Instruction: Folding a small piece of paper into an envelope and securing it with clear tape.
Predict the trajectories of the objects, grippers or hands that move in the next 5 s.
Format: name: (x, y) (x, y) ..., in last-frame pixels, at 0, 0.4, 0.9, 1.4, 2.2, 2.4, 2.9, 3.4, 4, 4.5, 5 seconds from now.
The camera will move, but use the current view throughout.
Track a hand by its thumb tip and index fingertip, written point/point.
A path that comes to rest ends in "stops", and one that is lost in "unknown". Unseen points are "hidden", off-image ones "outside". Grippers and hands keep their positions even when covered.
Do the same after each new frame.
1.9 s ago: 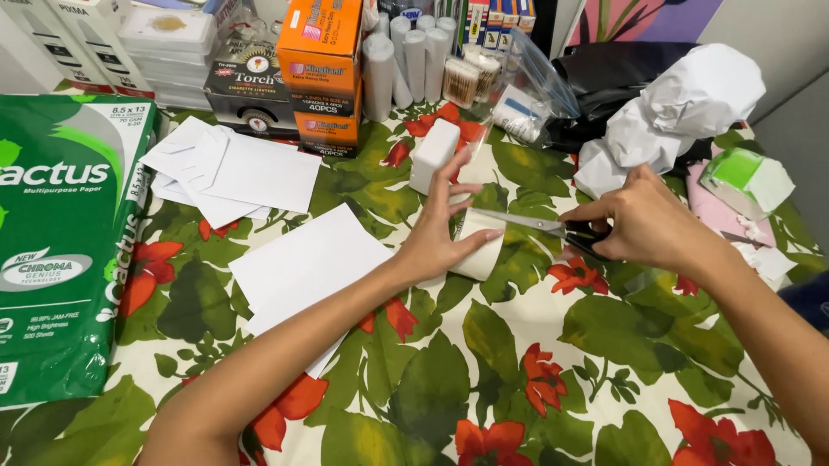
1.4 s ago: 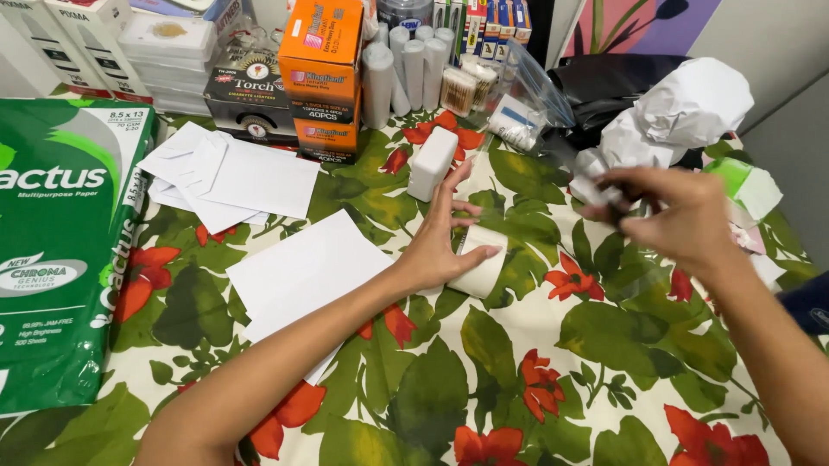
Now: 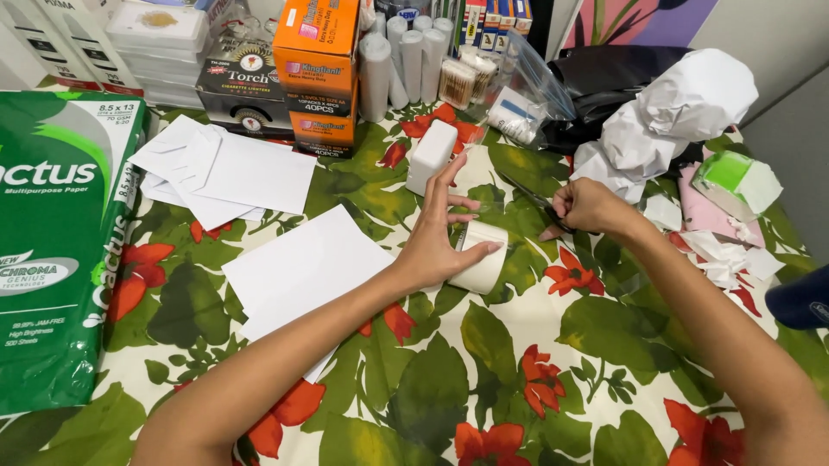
black-handled scissors: (541, 205) (532, 214) (538, 229) stops
roll of clear tape: (479, 256) (481, 256) (486, 248) (508, 247) (525, 253) (528, 253) (547, 248) (536, 184) (522, 192) stops
strip of clear tape: (474, 137) (477, 136) (477, 135) (505, 130) (540, 120) (523, 116) (500, 85) (467, 64) (468, 96) (449, 111) (448, 101)
left hand: (496, 244)/(464, 155) (498, 243)/(466, 154) (500, 234)/(463, 150) (520, 245)/(485, 129) (530, 246)/(522, 132) (516, 208)/(502, 113) (504, 194)/(477, 85) (468, 165)/(444, 66) (460, 165)/(450, 76) (428, 193)/(445, 80) (457, 180)/(448, 70)
right hand: (551, 234)/(562, 222) (547, 239)/(547, 225) (486, 288)/(481, 272) (519, 292)/(512, 284) (547, 305)/(535, 297) (550, 307)/(543, 297) (560, 295)/(554, 283) (541, 202)/(531, 192) (481, 144)/(481, 145) (462, 131)/(468, 136) (455, 123)/(463, 127)

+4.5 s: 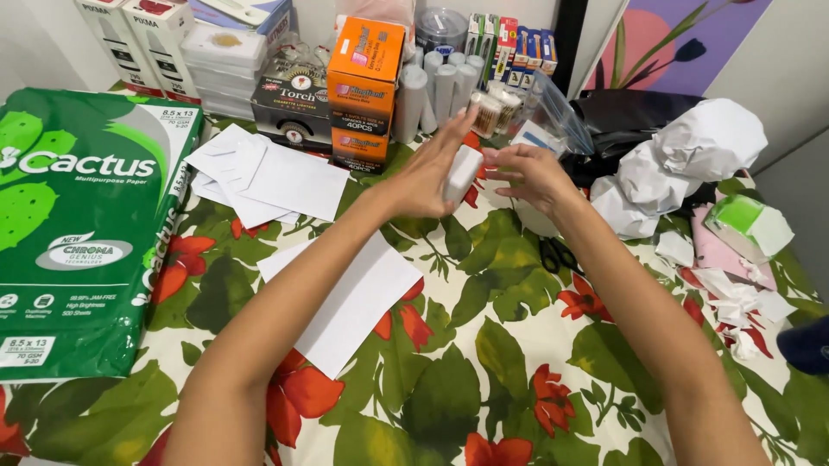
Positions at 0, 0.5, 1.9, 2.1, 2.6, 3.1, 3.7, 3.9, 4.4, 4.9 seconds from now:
strip of clear tape: (479, 135) (478, 126) (479, 101) (469, 110) (461, 136) (466, 143) hidden hidden hidden (478, 125)
left hand: (454, 208)/(479, 107) (481, 199)/(481, 99) (472, 150)/(450, 83) (460, 139)/(451, 88) (442, 124)/(434, 106) (485, 194)/(438, 102) (489, 187)/(441, 112) (488, 186)/(440, 111) (492, 189)/(446, 101) (476, 138)/(486, 128)
right hand: (489, 154)/(493, 159) (482, 147)/(489, 152) (505, 88)/(500, 104) (479, 105)/(484, 117) (475, 139)/(482, 128) (494, 142)/(497, 141) (467, 158)/(477, 158) (465, 160)/(476, 161) (465, 149)/(486, 123) (488, 120)/(493, 114)

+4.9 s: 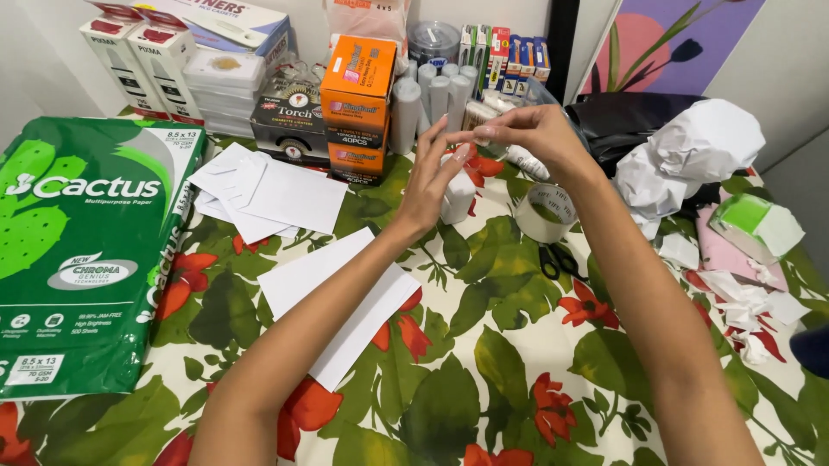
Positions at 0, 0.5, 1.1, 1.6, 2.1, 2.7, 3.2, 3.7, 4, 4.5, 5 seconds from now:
strip of clear tape: (466, 137) (484, 139) (459, 176) hidden hidden hidden hidden hidden hidden hidden hidden
small white box: (456, 190) (454, 189) (454, 188) (448, 182) stops
small white paper envelope: (346, 306) (346, 306) (346, 306) (346, 306) (346, 306) (346, 308) (472, 265) (557, 303) (560, 269) (549, 286) (529, 285)
left hand: (463, 151)/(475, 140) (461, 173)/(416, 113) (462, 204)/(444, 147) (459, 202)/(432, 142) (389, 226)/(383, 174) (361, 270)/(349, 200) (451, 214)/(448, 206) (528, 236)/(542, 223) (506, 219)/(528, 192) (536, 248)/(538, 243) (545, 243)/(547, 248)
right hand: (476, 132)/(481, 126) (496, 140)/(503, 143) (470, 182)/(487, 183) (478, 158)/(498, 143) (402, 290)/(399, 274) (392, 305)/(390, 257) (514, 229)/(516, 211) (601, 257)/(607, 235) (624, 246)/(624, 246) (635, 264)/(605, 209) (572, 261)/(566, 249)

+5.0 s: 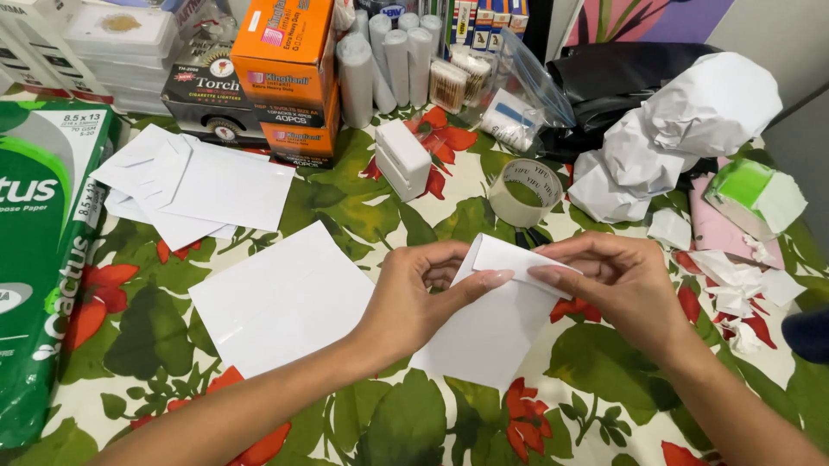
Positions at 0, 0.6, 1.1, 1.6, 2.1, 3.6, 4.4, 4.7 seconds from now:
small white paper envelope: (490, 311) (486, 361) (491, 351) (493, 351) (496, 343) (483, 352) (486, 338) (484, 352)
left hand: (503, 273)/(509, 269) (502, 321)/(495, 333) (508, 308)/(507, 321) (507, 305)/(509, 322) (511, 312)/(522, 313) (483, 294)/(487, 307) (492, 285)/(503, 292) (497, 297)/(505, 309)
right hand: (542, 275)/(537, 259) (511, 307)/(505, 298) (519, 294)/(517, 290) (518, 292)/(517, 287) (519, 304)/(516, 287) (512, 301)/(515, 306) (516, 290)/(517, 301) (517, 284)/(516, 303)

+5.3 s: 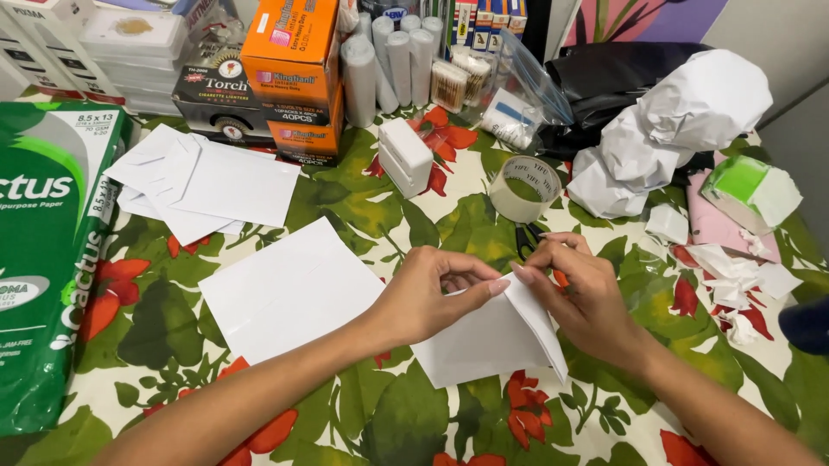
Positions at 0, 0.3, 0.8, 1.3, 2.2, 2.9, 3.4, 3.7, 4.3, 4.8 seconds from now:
small white paper envelope: (490, 335) (487, 322) (486, 313) (475, 333) (469, 309) (473, 291) (495, 307) (489, 311) (492, 304) (484, 287)
left hand: (496, 293)/(506, 291) (491, 284)/(504, 281) (487, 271)/(499, 267) (486, 269)/(490, 271) (465, 245)/(462, 247) (453, 244)/(451, 242) (451, 255)/(445, 273) (452, 254)/(460, 260) (447, 252)/(458, 243) (445, 240)/(463, 235)
right hand: (520, 272)/(522, 281) (518, 275)/(516, 289) (509, 282)/(514, 296) (500, 289)/(507, 304) (498, 264)/(494, 280) (503, 282)/(490, 221) (500, 252)/(492, 249) (498, 254)/(486, 248) (518, 253)/(502, 235) (557, 252)/(540, 241)

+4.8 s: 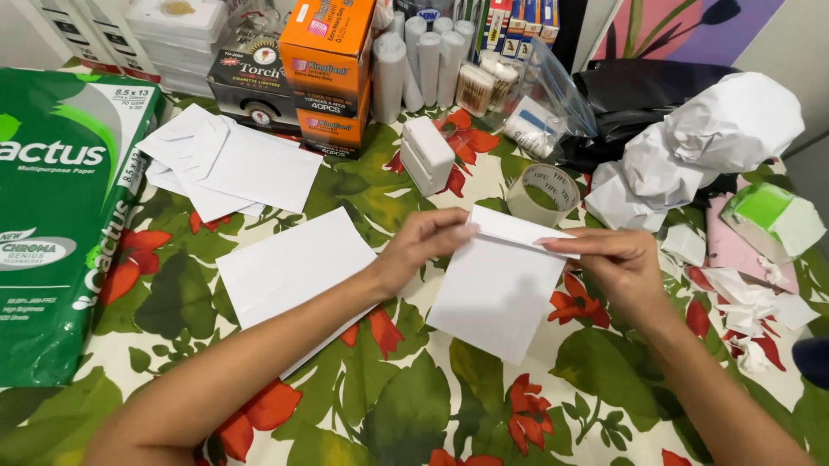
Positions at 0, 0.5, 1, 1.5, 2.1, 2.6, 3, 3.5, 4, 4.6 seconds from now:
small white paper envelope: (499, 283) (494, 272) (491, 274) (499, 363) (499, 357) (506, 355) (505, 355) (506, 340) (497, 324) (471, 334)
left hand: (466, 233)/(483, 231) (494, 240)/(490, 220) (486, 236)/(492, 239) (528, 334)/(526, 336) (519, 318)/(527, 328) (522, 315)/(520, 337) (520, 309)/(519, 334) (514, 310)/(525, 310) (511, 289)/(520, 289) (506, 272)/(502, 257)
right hand: (574, 256)/(558, 244) (581, 267)/(551, 257) (586, 297)/(549, 267) (534, 299)/(542, 323) (534, 295)/(539, 311) (556, 286)/(554, 317) (539, 296)/(542, 317) (535, 296)/(542, 309) (527, 294)/(545, 313) (509, 297)/(497, 297)

